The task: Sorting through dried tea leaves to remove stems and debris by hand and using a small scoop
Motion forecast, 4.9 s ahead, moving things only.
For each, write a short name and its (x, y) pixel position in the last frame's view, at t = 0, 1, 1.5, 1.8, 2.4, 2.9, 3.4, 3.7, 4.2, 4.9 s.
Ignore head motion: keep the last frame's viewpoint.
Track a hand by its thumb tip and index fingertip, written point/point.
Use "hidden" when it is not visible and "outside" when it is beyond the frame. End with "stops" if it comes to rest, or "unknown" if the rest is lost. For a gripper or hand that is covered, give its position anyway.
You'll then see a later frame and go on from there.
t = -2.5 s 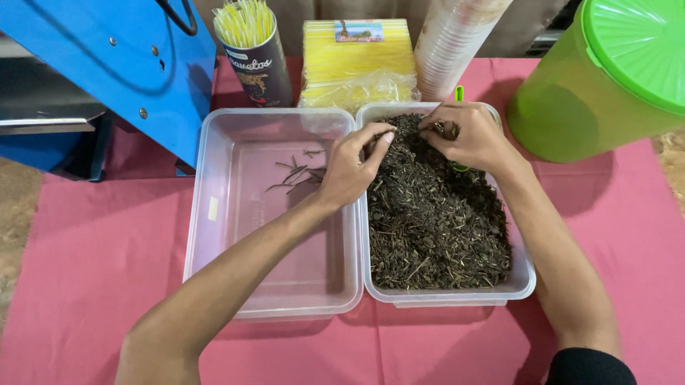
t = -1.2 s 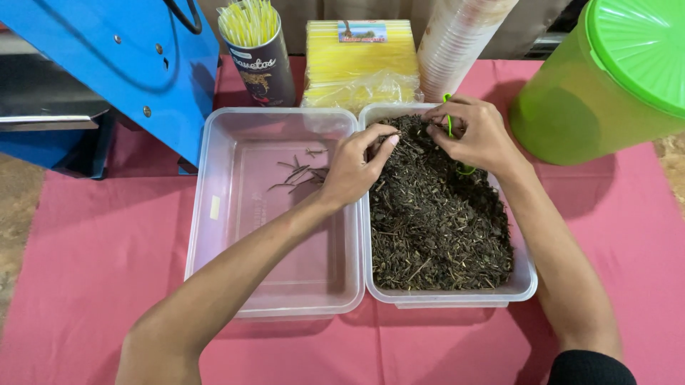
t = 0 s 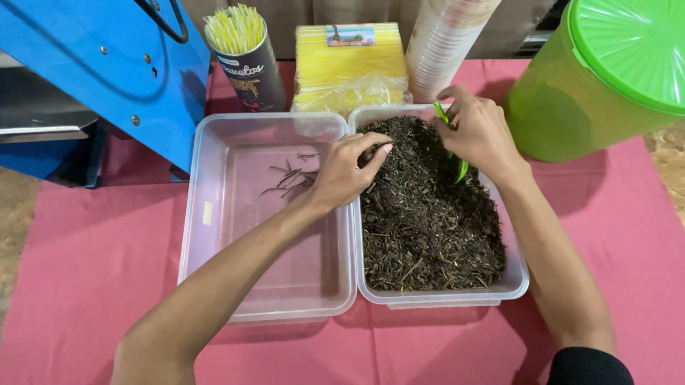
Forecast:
small green plastic scoop: (452, 142) (454, 121) (451, 123) (442, 122) (459, 146) (455, 139) (421, 111) (408, 133) (449, 132) (458, 131)
left hand: (390, 148)/(396, 141) (392, 151)/(398, 143) (390, 147)/(398, 141) (390, 146)/(398, 138) (389, 151)/(395, 141) (386, 145)/(390, 136) (380, 142)/(384, 137) stops
right hand: (434, 123)/(441, 102) (456, 112)/(458, 120) (453, 109)/(452, 123) (450, 99)/(452, 109) (451, 132)/(467, 141) (450, 130)/(448, 130) (422, 123)/(417, 118) (414, 149)/(406, 143) (461, 136)/(466, 121) (473, 115)/(468, 103)

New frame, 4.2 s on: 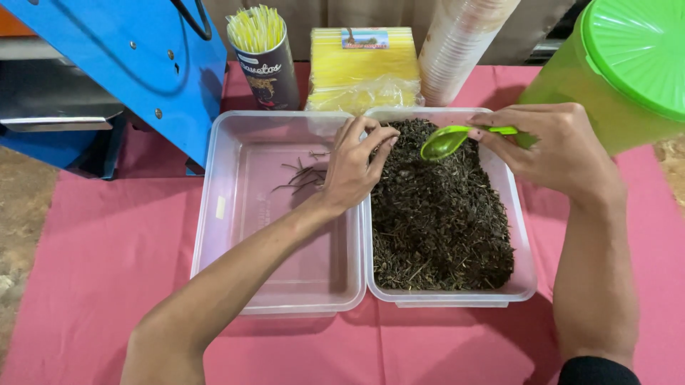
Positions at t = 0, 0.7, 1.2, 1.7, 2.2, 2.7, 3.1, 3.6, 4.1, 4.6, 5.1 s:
small green plastic scoop: (462, 135) (470, 134) (478, 134) (448, 126) (448, 125) (474, 148) (476, 148) (448, 129) (464, 139) (461, 133) (461, 133)
right hand: (474, 138)/(480, 124) (486, 119)/(481, 107) (483, 121)/(479, 117) (450, 126)/(440, 117) (460, 130)/(454, 116) (479, 138)/(474, 129) (474, 137)/(467, 134) (460, 119)/(454, 104) (471, 122)/(468, 85) (449, 170)/(448, 152) (448, 177)/(448, 172)

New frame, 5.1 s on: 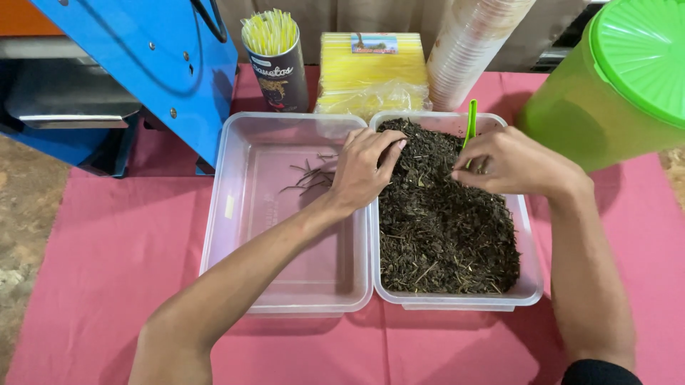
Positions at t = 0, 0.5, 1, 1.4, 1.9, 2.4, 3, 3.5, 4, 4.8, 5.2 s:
small green plastic scoop: (470, 136) (470, 136) (470, 136) (470, 136) (470, 136) (470, 136) (470, 136) (470, 136) (470, 136) (477, 150) (474, 147)
pinch of dried tea stems: hidden hidden hidden hidden (418, 157) (421, 149) (416, 156) (408, 151) (319, 176) (326, 199) (326, 199)
left hand: (404, 146)/(407, 136) (404, 145)/(406, 142) (402, 145)/(403, 142) (410, 156)/(412, 151) (414, 160)/(418, 153) (413, 157)/(420, 149) (412, 158)/(414, 152) (399, 146)/(405, 142) (326, 179)/(329, 166) (433, 188)/(428, 178) (431, 193)/(433, 191)
right hand: (456, 181)/(455, 176) (431, 198)/(428, 190) (443, 157)/(443, 143) (438, 146)/(431, 133) (425, 162)/(421, 151) (425, 153)/(420, 140) (424, 159)/(420, 156) (409, 151)/(404, 140) (334, 168)/(325, 158) (462, 130)/(462, 122) (465, 130)/(477, 124)

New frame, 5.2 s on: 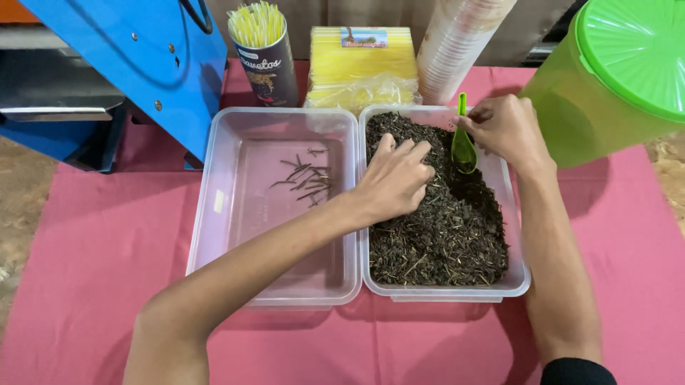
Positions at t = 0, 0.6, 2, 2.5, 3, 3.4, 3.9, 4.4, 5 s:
small green plastic scoop: (462, 139) (462, 125) (467, 156) (463, 140) (467, 108) (467, 129) (447, 135) (458, 124) (437, 105)
thin brown tea stems: hidden (437, 164) (421, 156) (423, 157) (399, 141) (403, 145) (405, 146) (405, 137) (404, 135)
left hand: (420, 184)/(422, 183) (414, 170)/(432, 161) (410, 163)/(416, 158) (411, 164)/(414, 160) (396, 143)/(397, 143) (398, 151)/(398, 148) (400, 153)/(401, 149) (399, 147)/(399, 143) (399, 143)/(399, 140)
right hand: (454, 122)/(466, 116) (460, 123)/(458, 115) (461, 152)/(472, 155) (465, 110)/(464, 110) (468, 92)/(471, 82) (479, 107)/(483, 104) (445, 132)/(441, 138) (462, 110)/(456, 112) (446, 95)/(441, 93)

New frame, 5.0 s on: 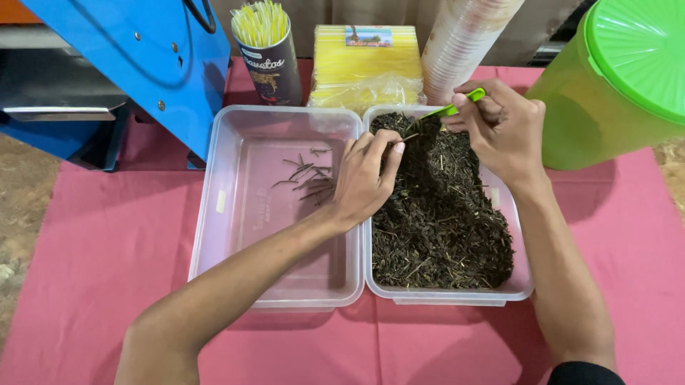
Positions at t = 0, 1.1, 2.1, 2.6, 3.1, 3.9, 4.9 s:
small green plastic scoop: (443, 111) (418, 130) (479, 127) (460, 127) stops
thin brown tea stems: (408, 138) (400, 134) (403, 139) (396, 137) (390, 136) (401, 144) (397, 139)
left hand: (403, 146)/(403, 143) (394, 145)/(396, 144) (397, 147)/(398, 143) (395, 147)/(399, 139) (389, 143)/(392, 136) (397, 152)/(404, 137) (389, 142)/(398, 137)
right hand: (452, 97)/(446, 96) (427, 138)/(422, 127) (491, 119)/(485, 81) (443, 132)/(438, 119) (421, 161)/(418, 146) (414, 151)/(407, 134) (414, 209)/(408, 177)

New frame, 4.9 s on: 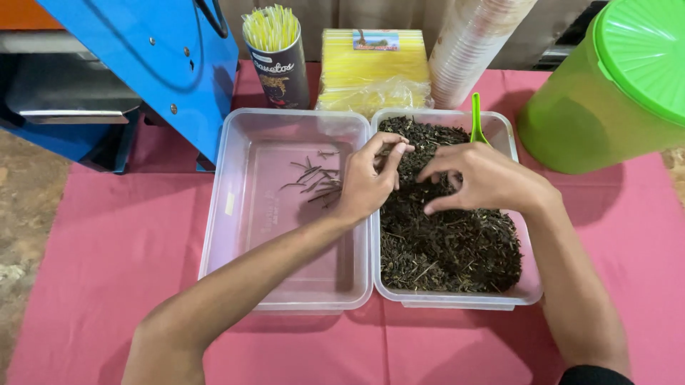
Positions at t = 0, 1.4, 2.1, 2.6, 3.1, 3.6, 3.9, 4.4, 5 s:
thin brown tea stems: (407, 143) (387, 133) (388, 132) (387, 133) (402, 139) (416, 154) (420, 156) (420, 153) (413, 142)
left hand: (399, 146)/(408, 141) (386, 138)/(390, 136) (385, 138)/(389, 135) (383, 136)/(387, 133) (403, 148)/(403, 133) (416, 159)/(421, 149) (418, 165)/(422, 155) (416, 162)/(421, 157) (404, 151)/(419, 135)
right hand: (424, 212)/(418, 181) (398, 242)/(388, 208) (435, 145)/(426, 128) (402, 155)/(395, 146) (449, 184)/(437, 148) (443, 156)/(440, 149) (430, 158)/(426, 150) (432, 154)/(427, 148) (436, 153)/(429, 140)

